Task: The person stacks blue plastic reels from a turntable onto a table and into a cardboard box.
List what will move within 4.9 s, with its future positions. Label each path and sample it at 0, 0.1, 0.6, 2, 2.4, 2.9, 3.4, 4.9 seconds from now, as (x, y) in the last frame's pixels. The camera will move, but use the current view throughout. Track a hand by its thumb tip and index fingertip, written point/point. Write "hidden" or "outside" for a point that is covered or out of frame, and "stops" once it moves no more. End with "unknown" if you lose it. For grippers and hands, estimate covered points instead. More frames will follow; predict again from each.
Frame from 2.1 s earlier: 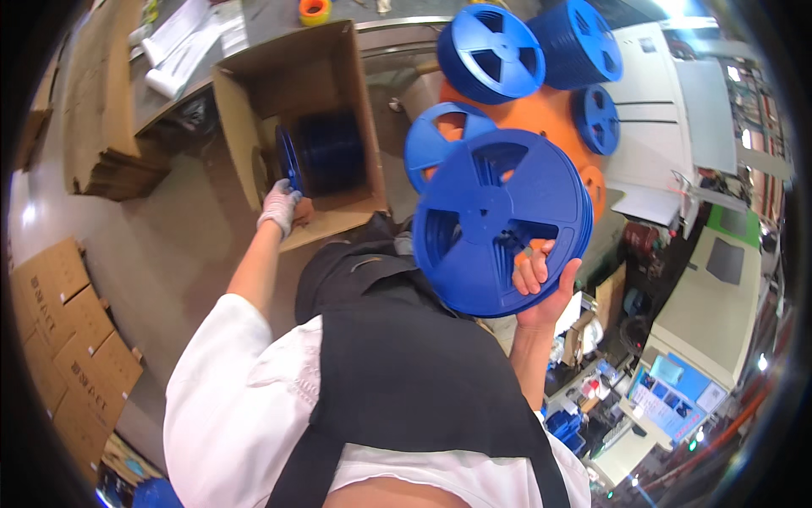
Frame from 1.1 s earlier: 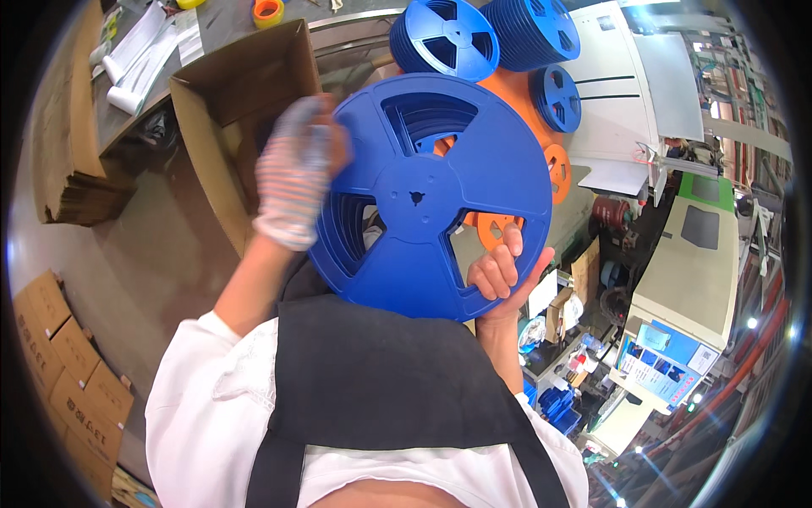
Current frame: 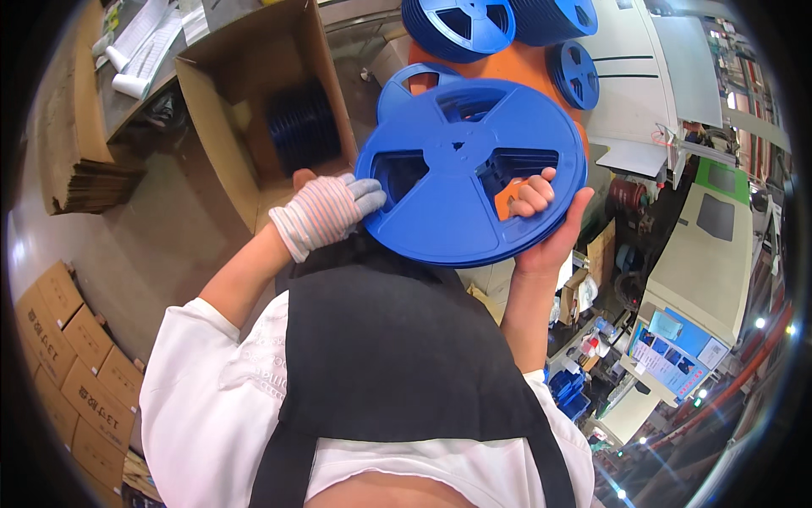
short stack of blue reels: (469, 171) (495, 193) (499, 201) (473, 165) (464, 164) (452, 190) (467, 203) (466, 205)
brown wiping cloth: (304, 182) (303, 191) (296, 233) (308, 168) (284, 157) (392, 134) (420, 178) (440, 186)
blue plastic reel: (462, 155) (456, 157) (379, 115) hidden hidden hidden hidden hidden
blue plastic reel: hidden (488, 189) (487, 191) (475, 156) (467, 161) (445, 184) (465, 199) (463, 196)
left hand: (352, 219)/(381, 197) (354, 222)/(370, 202) (295, 194)/(309, 179) (314, 160)/(317, 126) (341, 181)/(369, 158) (387, 132)/(384, 109) (455, 193)/(468, 162) (423, 220)/(452, 199)
right hand: (590, 189)/(550, 172) (583, 185)/(540, 164) (546, 201)/(528, 189) (571, 238)/(554, 207) (573, 238)/(554, 205) (573, 227)/(542, 234) (582, 251)/(547, 263) (577, 242)/(544, 255)

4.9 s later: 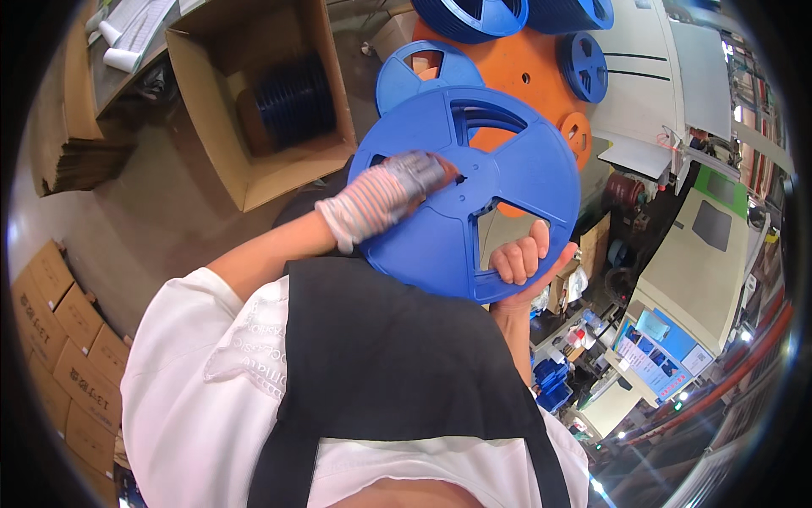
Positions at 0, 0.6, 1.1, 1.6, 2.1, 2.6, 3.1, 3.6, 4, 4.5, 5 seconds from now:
short stack of blue reels: (464, 193) (466, 191) (468, 187) (471, 193) (468, 176) (521, 166) (478, 159) (466, 152) (461, 142) (455, 130) (412, 159)
brown wiping cloth: (438, 171) (422, 199) (468, 144) (414, 141) (284, 161) (313, 217) (270, 221) (256, 193) (279, 192) (235, 152) (414, 151)
blue plastic reel: (462, 183) (462, 180) (466, 176) (462, 180) (469, 163) (402, 100) (329, 89) (232, 132) hidden hidden hidden
blue plastic reel: hidden hidden hidden hidden hidden (511, 159) (467, 149) (452, 142) (457, 138) (458, 125) (412, 149)
left hand: (417, 206)/(450, 186) (415, 224)/(450, 217) (452, 176)/(486, 158) (418, 169)/(434, 145) (337, 171)/(371, 145) (325, 182)/(338, 157) (262, 175)/(276, 157) (243, 168)/(238, 162) (280, 161)/(284, 168) (226, 146)/(228, 135) (436, 175)/(462, 140)
right hand: (577, 241)/(543, 252) (577, 240)/(544, 250) (580, 238)/(543, 249) (580, 235)/(544, 247) (590, 226)/(561, 232) (584, 179)/(545, 158) (543, 177)/(517, 165) (543, 187)/(513, 166) (567, 212)/(545, 184) (575, 212)/(550, 195) (541, 212)/(504, 213)

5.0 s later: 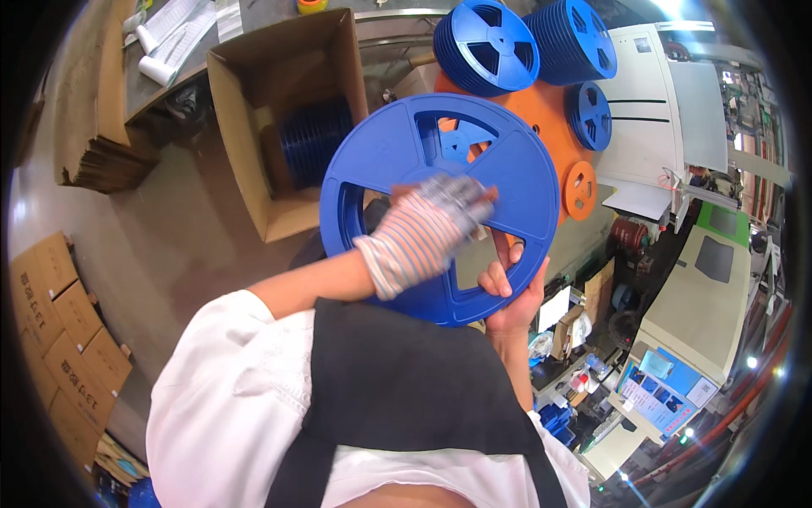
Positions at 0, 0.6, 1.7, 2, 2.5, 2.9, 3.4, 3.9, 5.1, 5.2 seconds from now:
short stack of blue reels: (440, 206) (448, 206) (470, 190) hidden hidden hidden hidden hidden hidden hidden
brown wiping cloth: (444, 198) (451, 209) (313, 189) (333, 234) (301, 243) (287, 219) (305, 200) (284, 158) (355, 181) (355, 181)
blue plastic reel: (440, 197) (449, 198) (467, 176) (412, 129) (361, 132) (262, 153) hidden hidden hidden hidden
blue plastic reel: hidden hidden hidden (518, 198) (482, 192) (473, 197) (483, 170) (462, 171) (469, 167) (468, 163)
left hand: (462, 221)/(486, 190) (460, 231)/(485, 206) (355, 218)/(376, 201) (341, 204)/(351, 189) (298, 208)/(310, 198) (272, 199)/(270, 196) (306, 182)/(298, 160) (260, 139)/(286, 127) (358, 221)/(389, 194) (363, 219)/(386, 196)
right hand: (551, 253)/(519, 255) (554, 257)/(522, 261) (585, 238)/(551, 214) (584, 238)/(556, 215) (568, 230)/(537, 213) (557, 226)/(526, 214) (579, 241)/(551, 231) (569, 235)/(547, 236) (572, 223)/(549, 215) (583, 225)/(548, 199)

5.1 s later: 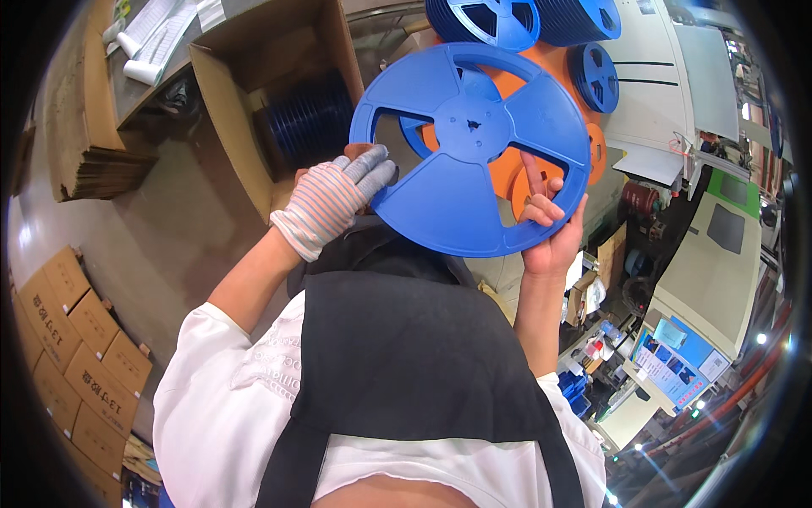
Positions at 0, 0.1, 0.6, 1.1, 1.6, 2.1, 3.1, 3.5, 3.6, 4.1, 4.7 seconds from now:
tall stack of blue reels: (483, 20) (483, 20) (483, 20) (483, 20) (483, 20) (483, 20) outside outside outside (98, 301) (239, 400)
brown wiping cloth: (351, 155) (351, 155) (326, 227) (289, 219) (280, 185) (295, 208) (315, 206) (325, 206) (312, 182) (313, 125) (396, 127)
blue plastic reel: (472, 133) (471, 129) (425, 119) (349, 117) (253, 131) (266, 130) hidden hidden hidden hidden hidden
blue plastic reel: hidden hidden hidden hidden hidden hidden hidden (487, 11) (487, 33) (323, 138) (407, 164)
left hand: (357, 197)/(389, 167) (363, 194)/(385, 168) (334, 189)/(348, 183) (286, 186)/(293, 177) (268, 169)/(264, 171) (289, 196)/(283, 192) (362, 242)/(353, 237) (317, 194)/(308, 189) (303, 167)/(298, 162) (357, 138)/(344, 82) (394, 143)/(395, 105)
right hand: (585, 191)/(560, 182) (596, 193)/(559, 165) (593, 210)/(572, 184) (538, 203)/(523, 191) (519, 191)/(499, 182) (502, 143)/(483, 140) (446, 48)/(449, 38) (520, 31)/(515, 30) (544, 47)/(537, 49) (467, 153)/(433, 157) (539, 225)/(505, 221)

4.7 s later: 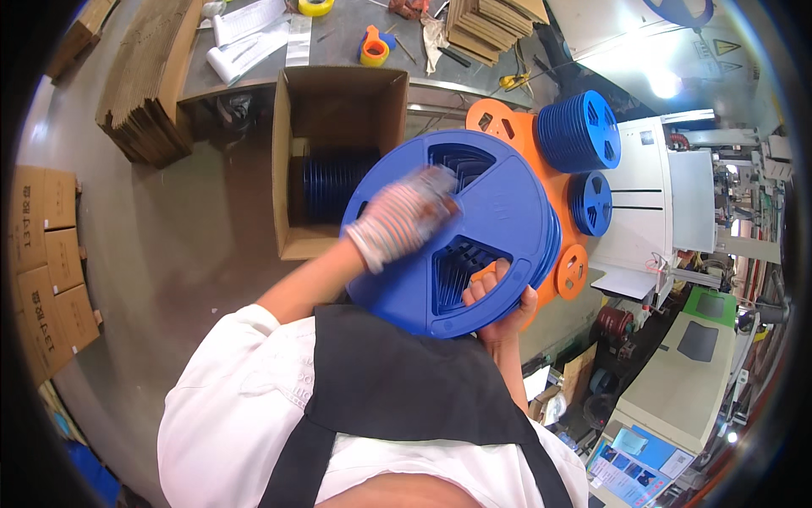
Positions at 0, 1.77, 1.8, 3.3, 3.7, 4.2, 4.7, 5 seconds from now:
tall stack of blue reels: (453, 234) (462, 260) (461, 260) (485, 262) (478, 253) (474, 252) (483, 241) (481, 235)
brown wiping cloth: (438, 203) (443, 233) (447, 236) (317, 260) (305, 260) (293, 250) (318, 242) (348, 240)
blue plastic reel: (444, 229) (459, 256) (457, 256) (384, 176) (368, 170) (282, 184) hidden hidden
blue plastic reel: hidden hidden hidden (473, 258) (465, 245) (463, 242) (475, 232) (478, 232)
left hand: (433, 214)/(440, 187) (459, 242)/(479, 219) (458, 245)/(480, 222) (325, 234)/(330, 219) (303, 231)/(312, 215) (286, 229)/(281, 216) (321, 235)/(322, 207) (355, 237)/(381, 212)
right hand: (529, 284)/(504, 283) (543, 321)/(513, 314) (542, 321)/(513, 313) (546, 267)/(527, 262) (536, 265)/(519, 260) (528, 263)/(513, 258) (556, 291)/(539, 288) (571, 299)/(551, 296)

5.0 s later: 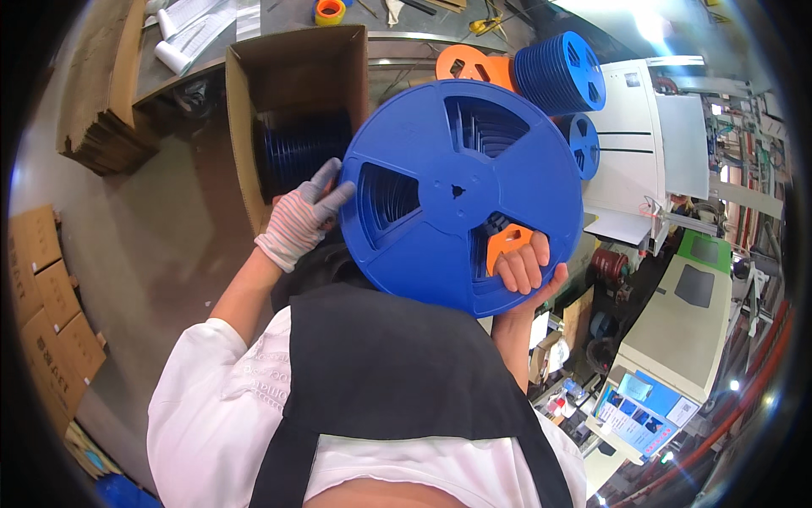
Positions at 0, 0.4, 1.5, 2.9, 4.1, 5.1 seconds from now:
tall stack of blue reels: (462, 197) (454, 202) (469, 225) (454, 202) (495, 238) (476, 239)
brown wiping cloth: (317, 216) (298, 202) (287, 250) (304, 214) (341, 262) (290, 254)
blue plastic reel: (458, 193) (446, 186) (318, 145) hidden hidden hidden
blue plastic reel: hidden hidden (457, 214) (452, 195) (432, 171) (358, 152)
left hand: (325, 211)/(348, 181) (337, 227)/(359, 207) (286, 219)/(290, 205) (305, 207)/(308, 168) (353, 237)/(360, 221) (294, 214)/(299, 204)
right hand: (568, 265)/(546, 262) (571, 230)/(541, 225) (522, 233)/(510, 233) (565, 276)/(541, 280) (557, 226)/(524, 210) (528, 239)/(511, 238)

